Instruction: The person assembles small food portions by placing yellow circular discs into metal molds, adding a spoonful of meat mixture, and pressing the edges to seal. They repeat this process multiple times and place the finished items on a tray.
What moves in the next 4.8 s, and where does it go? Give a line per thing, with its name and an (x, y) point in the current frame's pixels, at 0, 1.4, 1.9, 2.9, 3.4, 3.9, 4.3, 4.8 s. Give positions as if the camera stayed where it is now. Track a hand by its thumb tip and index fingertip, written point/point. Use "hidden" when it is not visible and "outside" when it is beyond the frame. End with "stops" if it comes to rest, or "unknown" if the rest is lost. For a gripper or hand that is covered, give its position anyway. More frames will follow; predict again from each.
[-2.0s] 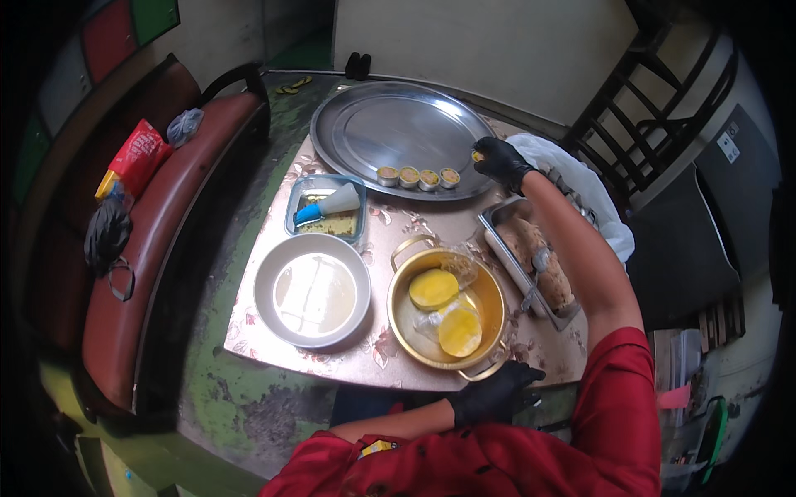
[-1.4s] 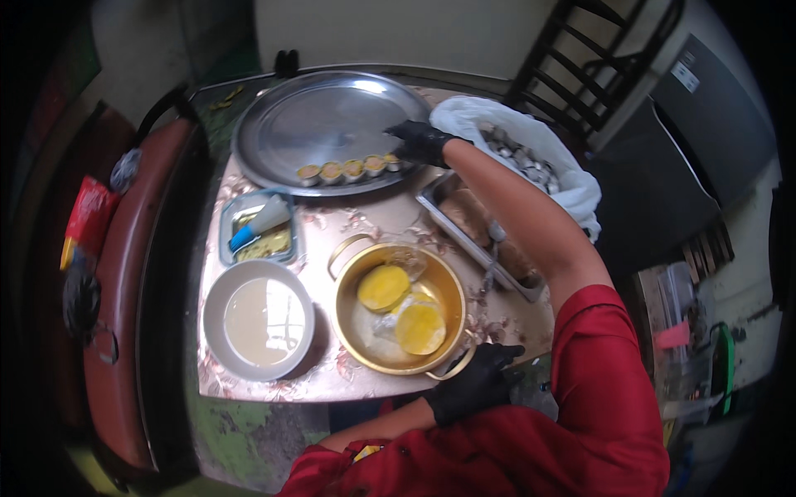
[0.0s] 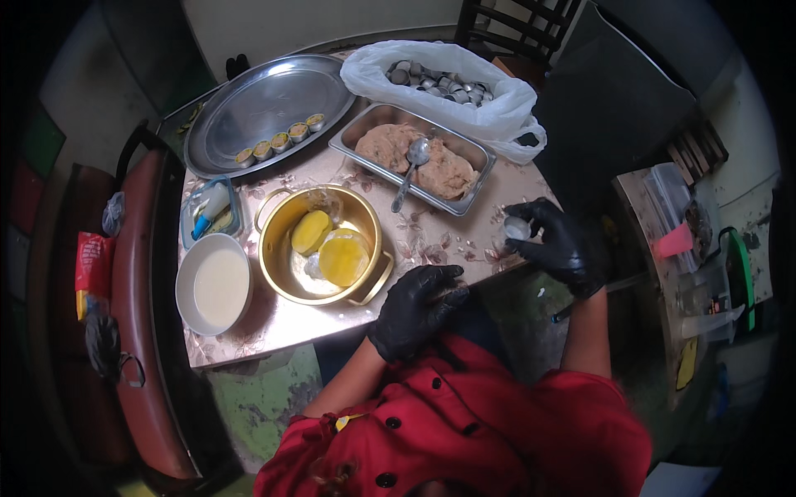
small empty metal mold: (516, 229) hidden (480, 234) (479, 244) (478, 250) (244, 341) (167, 203) (181, 203)
oil brush bottle with blue tip: (211, 210) (207, 214) (201, 214) (204, 172) (203, 174) (197, 169) (149, 183) (147, 198)
left hand: (462, 296)/(456, 273) (492, 272)/(465, 227) (495, 272)/(471, 230) (463, 247)/(457, 231) (480, 261)/(469, 233) (249, 349)/(230, 315) (180, 213)/(167, 206) (192, 215)/(178, 200)
right hand: (510, 242)/(508, 208) (224, 196)/(212, 189) (218, 193)/(210, 181) (220, 178)/(209, 152) (214, 179)/(207, 148) (206, 153)/(217, 131) (169, 156)/(176, 142) (169, 186)/(167, 159)

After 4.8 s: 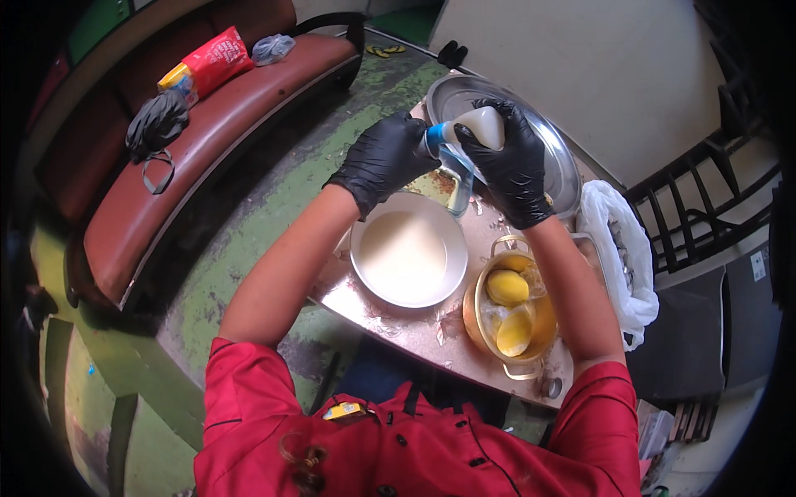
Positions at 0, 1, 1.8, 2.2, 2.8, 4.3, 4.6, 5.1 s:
small empty metal mold: (429, 144) hidden (590, 312) (594, 358) (584, 387) (560, 370) stops
small empty metal mold: (551, 388) (551, 388) (551, 388) (551, 388) (554, 364) (353, 164) (396, 163) (423, 152)
oil brush bottle with blue tip: (466, 129) (447, 168) (452, 184) (452, 184) (452, 184) (444, 156) (468, 140) (458, 145)
left hand: (429, 165)/(428, 138) (404, 134)/(410, 128) (594, 349)/(611, 302) (593, 385)/(620, 350) (546, 385)/(560, 349) (360, 178)/(362, 151) (404, 180)/(401, 143) (431, 172)/(427, 118)
right hand: (459, 132)/(478, 110) (432, 161)/(456, 157) (600, 363)/(608, 349) (530, 389)/(558, 366) (571, 395)/(604, 372) (462, 167)/(457, 144) (478, 144)/(484, 130) (473, 143)/(478, 132)

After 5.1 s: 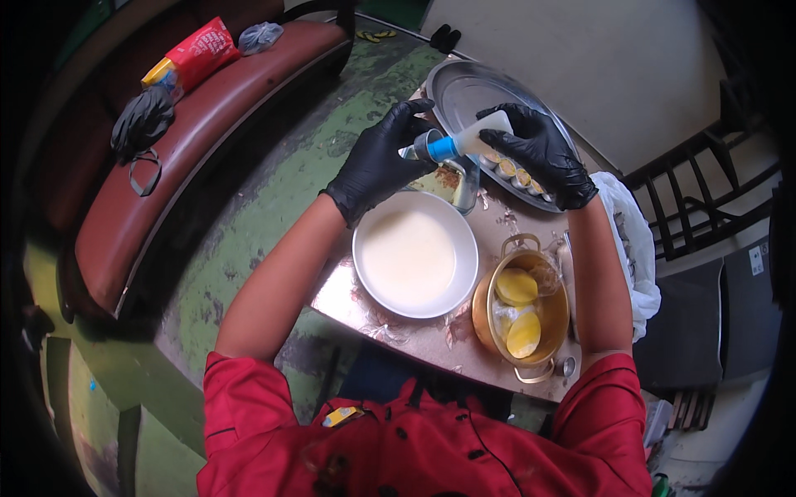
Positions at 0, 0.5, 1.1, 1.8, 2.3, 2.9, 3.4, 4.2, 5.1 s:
small empty metal mold: (427, 145) (419, 144) hidden hidden (407, 70) (599, 408) (571, 374) hidden hidden
oil brush bottle with blue tip: (466, 139) (485, 124) (457, 158) (444, 158) (436, 167) stops
left hand: (435, 166)/(430, 108) (424, 159)/(420, 108) (413, 148)/(447, 116) (427, 154)/(445, 134) (380, 78)/(385, 60) (606, 414)/(613, 360) (539, 383)/(548, 369) (552, 402)/(561, 388) (562, 405)/(576, 383)
right hand: (482, 136)/(486, 123) (491, 126)/(496, 117) (453, 143)/(476, 137) (437, 136)/(456, 129) (518, 122)/(516, 129) (587, 430)/(615, 387) (561, 383)/(593, 357) (544, 328)/(547, 306) (527, 326)/(530, 311)

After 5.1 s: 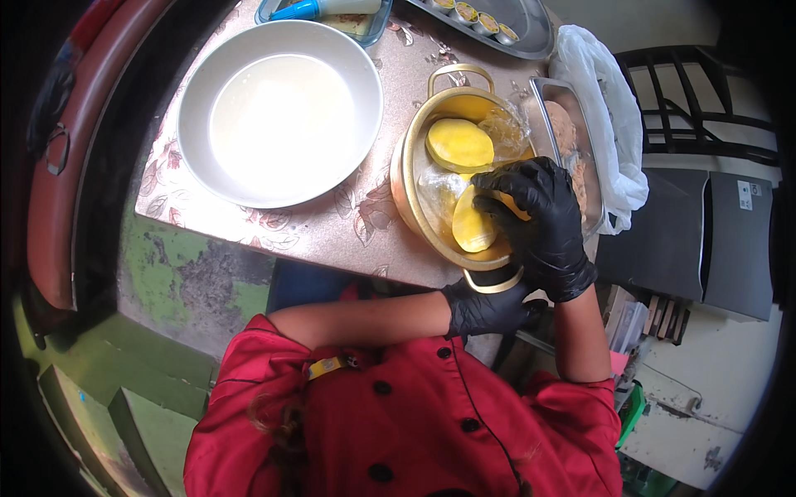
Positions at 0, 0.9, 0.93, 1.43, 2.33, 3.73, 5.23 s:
stack of yellow round wrappers: (476, 219) (467, 209) (467, 210) (478, 214) (490, 192) (489, 191) (588, 309)
left hand: (537, 312)/(553, 283) (524, 260)/(560, 258) (524, 259)/(561, 255) (550, 301)/(573, 283) (552, 302)/(569, 278) (544, 307)/(558, 276) (529, 271)/(533, 272)
right hand: (485, 206)/(487, 184) (449, 232)/(474, 223) (448, 232)/(472, 224) (458, 231)/(479, 222) (481, 227)/(492, 199) (489, 208)/(496, 199) (619, 326)/(611, 305)

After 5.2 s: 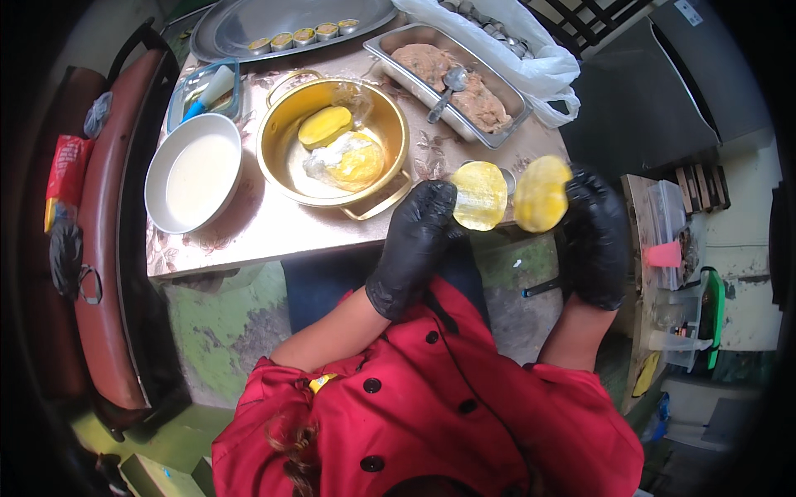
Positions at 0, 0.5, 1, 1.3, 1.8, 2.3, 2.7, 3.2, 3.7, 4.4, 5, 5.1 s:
stack of yellow round wrappers: (542, 194) (345, 149) stops
single yellow round wrapper: (478, 196) (474, 226) (445, 251) (350, 255) (282, 232) (305, 226) (301, 227) (313, 228) (299, 221) (324, 225) (385, 220) (407, 223)
left hand: (448, 189)/(461, 190) (456, 230)/(459, 205) (422, 260)/(440, 219) (327, 262)/(338, 241) (281, 261)/(265, 232) (287, 253)/(281, 226) (281, 255)/(278, 222) (294, 257)/(284, 222) (259, 237)/(290, 206) (292, 237)/(313, 202) (348, 236)/(385, 207) (376, 236)/(406, 209)
right hand: (574, 186)/(558, 172) (453, 148)/(459, 119) (447, 220)/(444, 201) (250, 219)/(222, 159) (230, 192)/(226, 146) (292, 278)/(286, 205) (294, 288)/(285, 203) (287, 318)/(270, 227) (292, 327)/(274, 244) (340, 293)/(339, 204) (364, 323)/(361, 238) (392, 327)/(387, 246)

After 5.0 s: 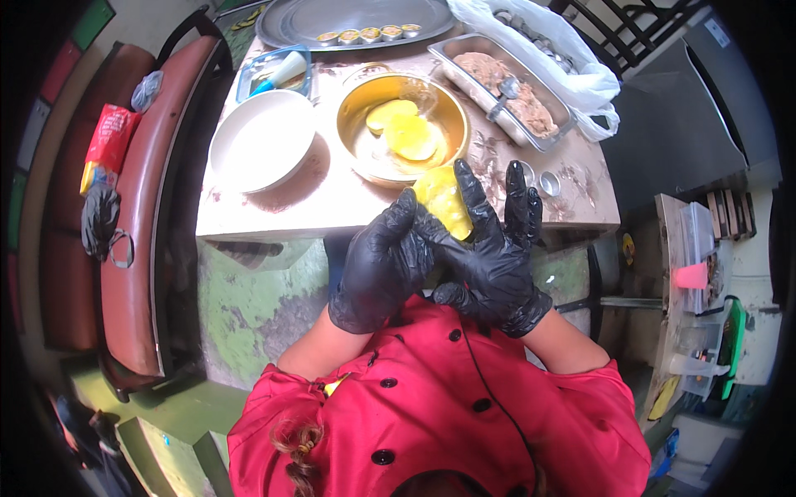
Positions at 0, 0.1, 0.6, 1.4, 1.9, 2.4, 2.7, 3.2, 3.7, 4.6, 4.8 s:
single yellow round wrapper: (443, 203) (465, 207) (562, 236) (521, 202) (511, 197) (514, 198) (517, 200) (516, 199) (521, 190) stops
metal spoon: (502, 98) (502, 98) (502, 98) (502, 98) (502, 98) (502, 98) (502, 98) (502, 98) (502, 98) (527, 69) (519, 68)
left hand: (412, 209)/(443, 191) (437, 211)/(462, 194) (553, 228)/(558, 206) (490, 212)/(477, 167) (491, 197)/(481, 195) (495, 195)/(483, 195) (497, 200)/(487, 197) (493, 194)/(486, 192) (528, 229)/(510, 196) (526, 75)/(535, 64) (519, 75)/(526, 66)
right hand: (417, 293)/(420, 215) (444, 297)/(444, 224) (559, 239)/(559, 229) (529, 197)/(522, 186) (522, 195)/(524, 186) (524, 200)/(527, 194) (528, 202)/(526, 192) (537, 199)/(534, 203) (569, 191)/(569, 181) (542, 149)/(554, 151) (543, 150)/(555, 152)

